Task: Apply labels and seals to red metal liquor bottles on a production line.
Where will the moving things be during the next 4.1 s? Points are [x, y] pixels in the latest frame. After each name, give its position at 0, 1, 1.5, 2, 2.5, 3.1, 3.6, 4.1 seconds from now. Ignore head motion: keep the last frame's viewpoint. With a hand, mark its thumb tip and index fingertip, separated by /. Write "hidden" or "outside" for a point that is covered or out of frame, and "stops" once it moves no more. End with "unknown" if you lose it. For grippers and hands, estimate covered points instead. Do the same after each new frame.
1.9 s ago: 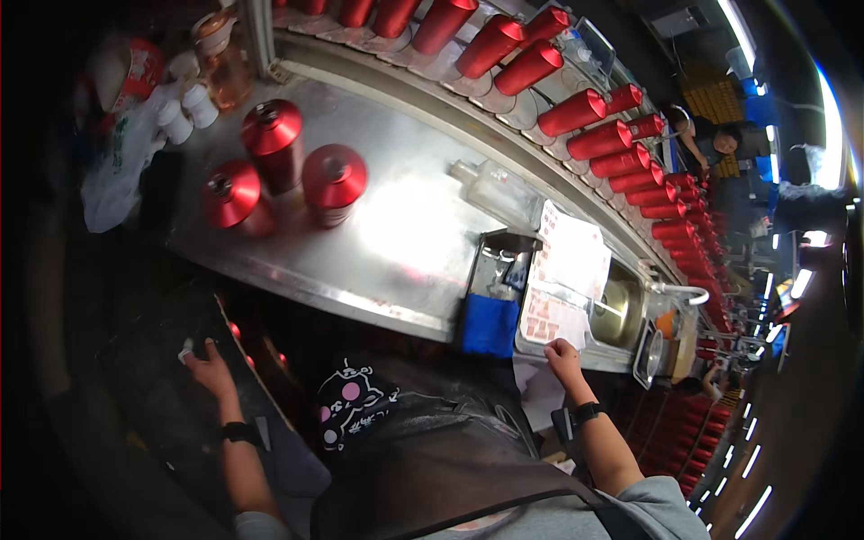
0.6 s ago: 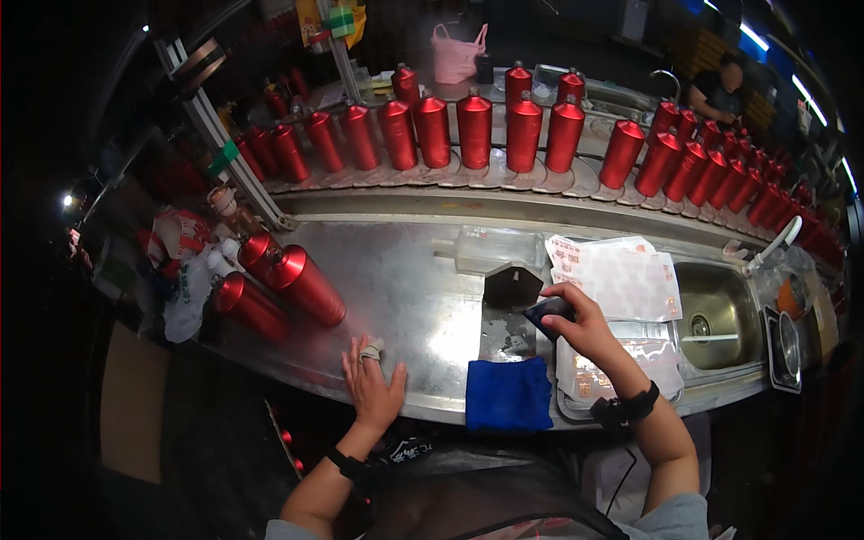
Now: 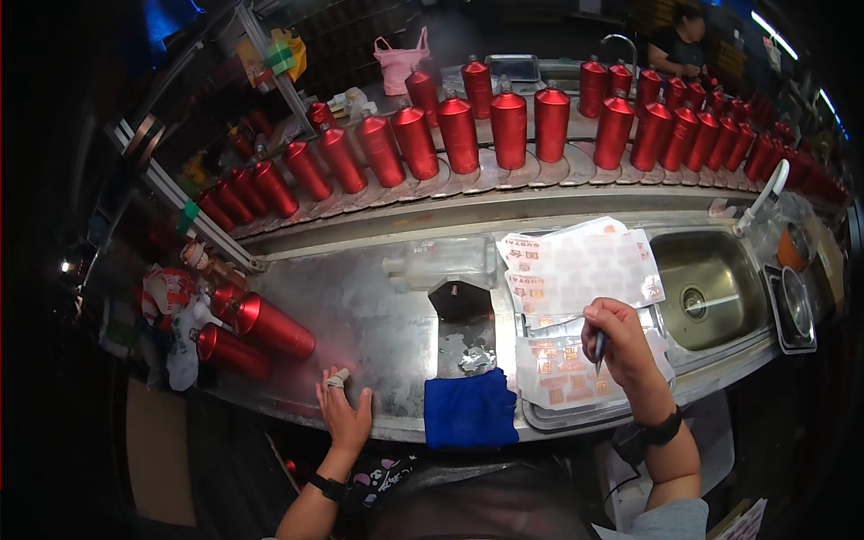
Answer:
red metal liquor bottle: hidden [535, 124] [580, 124] [349, 185] [286, 247] [273, 237] stops
small dark blue scraper: [598, 347] [553, 121] [514, 141] [436, 185] [329, 251] [435, 135] [473, 122] [519, 123]
left hand: [366, 393]/[343, 373] [352, 375]/[341, 358] [365, 341]/[356, 324] [353, 355]/[346, 336] [318, 386]/[309, 371] [250, 323]/[212, 305] [250, 306]/[244, 295] [247, 307]/[241, 295]
right hand: [588, 315]/[584, 322] [528, 103]/[558, 89] [581, 110]/[612, 91] [373, 191]/[380, 134] [292, 254]/[304, 210] [399, 122]/[417, 83] [429, 97]/[465, 87] [478, 106]/[503, 81]

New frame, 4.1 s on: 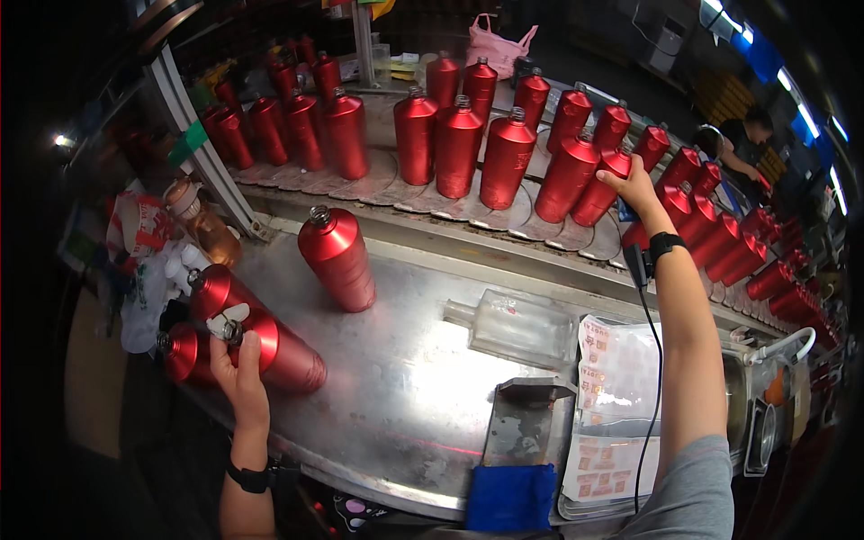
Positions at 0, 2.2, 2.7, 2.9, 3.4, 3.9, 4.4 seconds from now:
red metal liquor bottle: [282, 355] [262, 347] [259, 343] stops
red metal liquor bottle: [601, 189] [345, 306] stops
small dark blue scraper: [626, 209] [544, 188] [580, 209] [602, 214] [546, 192] [556, 199] [601, 221]
left hand: [247, 334]/[240, 309] [234, 328]/[231, 304] [229, 325]/[223, 302] stops
right hand: [599, 173]/[627, 155] [512, 150]/[558, 139] [557, 169]/[594, 166] [575, 175]/[614, 170] [519, 149]/[561, 132] [533, 156]/[574, 157] [583, 178]/[621, 179]

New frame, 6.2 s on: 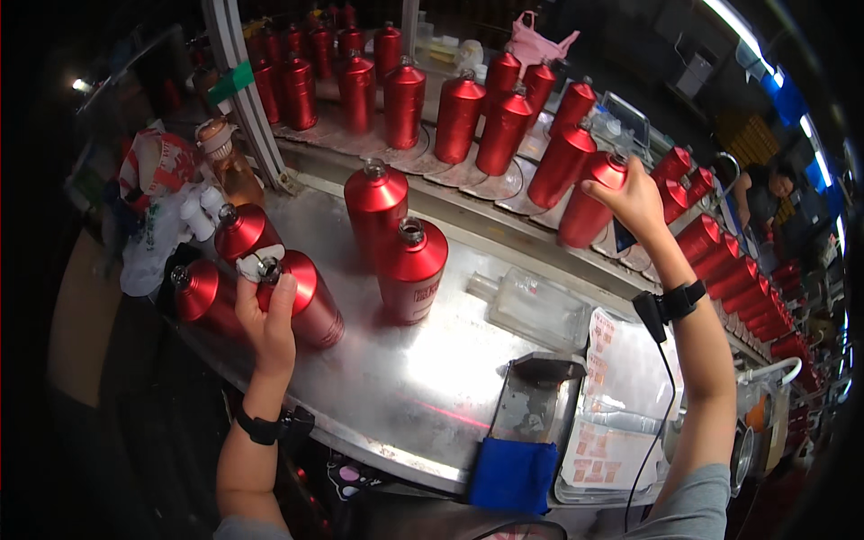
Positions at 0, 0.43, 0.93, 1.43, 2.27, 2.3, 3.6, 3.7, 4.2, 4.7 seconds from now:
red metal liquor bottle: [306, 300] [303, 302] [303, 302] [303, 303] [537, 444] [536, 440] [546, 433] [548, 431] [544, 419] [531, 410]
red metal liquor bottle: [591, 201] [447, 206] [450, 208] [443, 209] stops
small dark blue scraper: [624, 236] [488, 253] [501, 246] [654, 411] hidden hidden [648, 406] [659, 410] [703, 421] [660, 388]
gold-lettered transparent decal: hidden hidden hidden hidden [630, 351] [630, 351] [653, 344] [666, 354] [684, 361] [667, 357]
left hand: [283, 276]/[276, 251] [290, 273]/[280, 248] [291, 270]/[282, 248] [331, 315]/[256, 270] [568, 429]/[526, 390] [565, 425]/[525, 384] [551, 422]/[536, 373] [552, 420]/[537, 374] [548, 403]/[533, 359] [536, 393]/[524, 353]
right hand: [585, 184]/[620, 166] [435, 216]/[479, 183] [432, 202]/[462, 173] [628, 347]/[635, 284] [525, 512]/[565, 444] [525, 509]/[565, 442] [647, 368]/[638, 351] [659, 378]/[651, 361] [715, 388]/[715, 388] [658, 345]/[651, 360]

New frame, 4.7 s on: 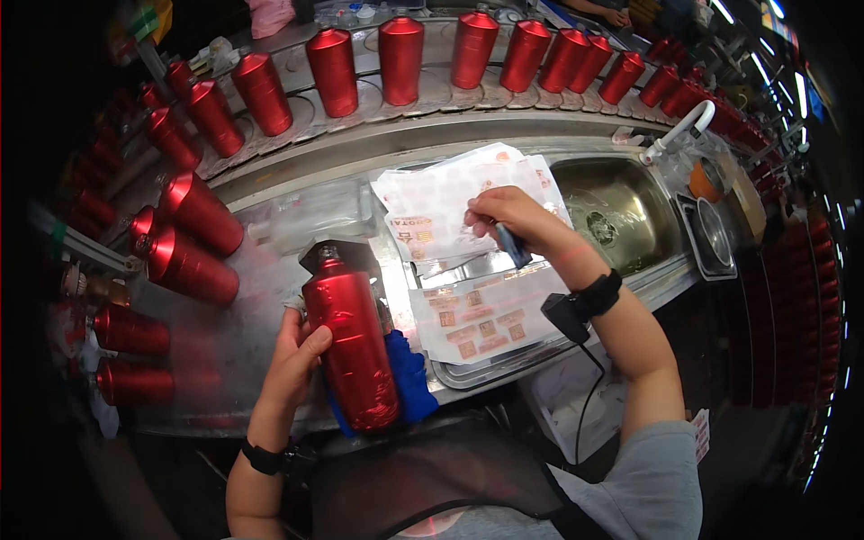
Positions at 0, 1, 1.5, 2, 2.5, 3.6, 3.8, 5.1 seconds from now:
red metal liquor bottle: [350, 343] [339, 323] [332, 320] [323, 317] [302, 311] [287, 303] [289, 300] [291, 295]
small dark blue scraper: [512, 244] [536, 199] [532, 181] [509, 200] [355, 320] [315, 284] [337, 300] [339, 319]
gold-lettered transparent decal: [486, 209] [481, 184] [496, 162] [466, 153] [268, 282] [250, 276] [264, 275] [267, 266]
left hand: [328, 328]/[320, 291] [316, 316]/[315, 280] [313, 311]/[313, 277] [302, 302]/[306, 272] [283, 299]/[285, 265] [276, 290]/[271, 260] [265, 278]/[274, 255] [263, 267]/[280, 247]
right hand: [477, 201]/[482, 220] [504, 173]/[518, 148] [514, 143]/[518, 139] [484, 151]/[490, 149] [323, 264]/[328, 254] [279, 238]/[290, 229] [296, 238]/[314, 232] [301, 261]/[321, 233]

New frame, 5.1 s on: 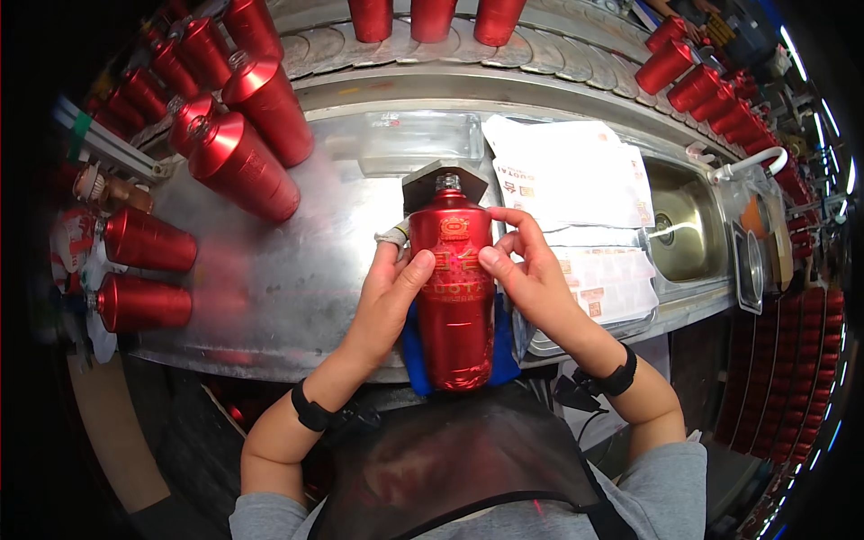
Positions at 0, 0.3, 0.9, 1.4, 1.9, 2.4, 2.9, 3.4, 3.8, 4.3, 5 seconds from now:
red metal liquor bottle: [452, 290] [453, 289] [453, 286] [455, 279] [456, 276] [459, 275] [462, 272] [463, 275] [465, 275] [468, 275] [472, 275]
left hand: [428, 253]/[426, 222] [435, 256]/[425, 222] [437, 244]/[418, 208] [434, 236]/[421, 202] [444, 226]/[431, 192] [452, 229]/[436, 192] [453, 221]/[442, 188] [453, 210]/[451, 187] [445, 240]/[433, 202] [455, 249]/[433, 200] [483, 244]/[437, 192]
right hand: [482, 254]/[490, 219] [470, 259]/[490, 215] [457, 233]/[479, 204] [454, 227]/[479, 204] [461, 234]/[475, 201] [463, 231]/[478, 201] [469, 221]/[480, 201] [472, 217]/[483, 201] [483, 245]/[494, 201] [481, 255]/[499, 198] [495, 249]/[503, 195]

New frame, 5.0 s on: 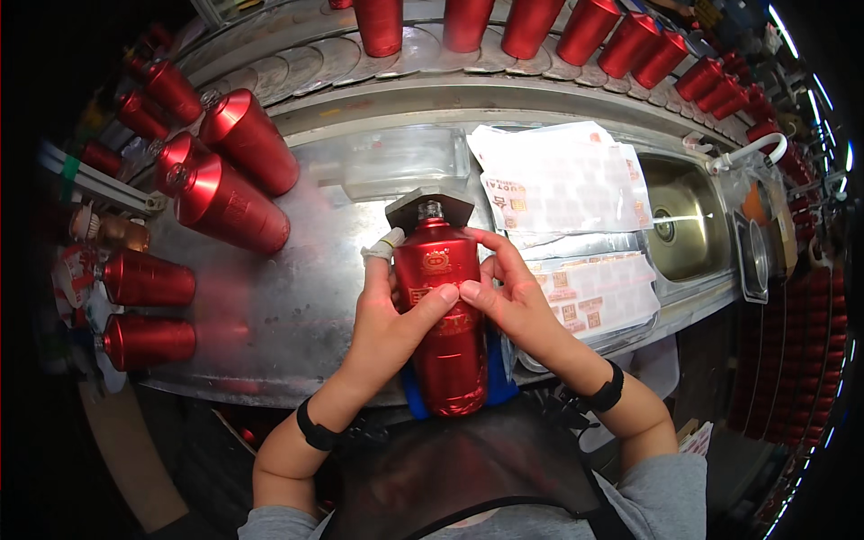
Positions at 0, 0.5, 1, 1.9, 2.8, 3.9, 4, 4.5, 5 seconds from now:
red metal liquor bottle: [443, 316] [447, 314] [447, 315] [448, 315] [450, 313] [458, 311] stops
gold-lettered transparent decal: [439, 293] [443, 292] [448, 294] [448, 291] [446, 291] [458, 289] [461, 289] [470, 289] [469, 287]
left hand: [448, 288]/[403, 234] [444, 287]/[404, 232] [425, 292]/[405, 241] [433, 296]/[402, 242] [452, 318]/[415, 256] [461, 327]/[425, 260] [462, 329]/[427, 259] [444, 317]/[420, 256] [426, 303]/[420, 254]
right hand: [463, 289]/[470, 231] [474, 281]/[473, 233] [459, 290]/[473, 234] [465, 296]/[481, 237] [492, 304]/[482, 261] [475, 319]/[484, 262] [481, 319]/[487, 261] [485, 310]/[484, 266] [489, 309]/[485, 269]

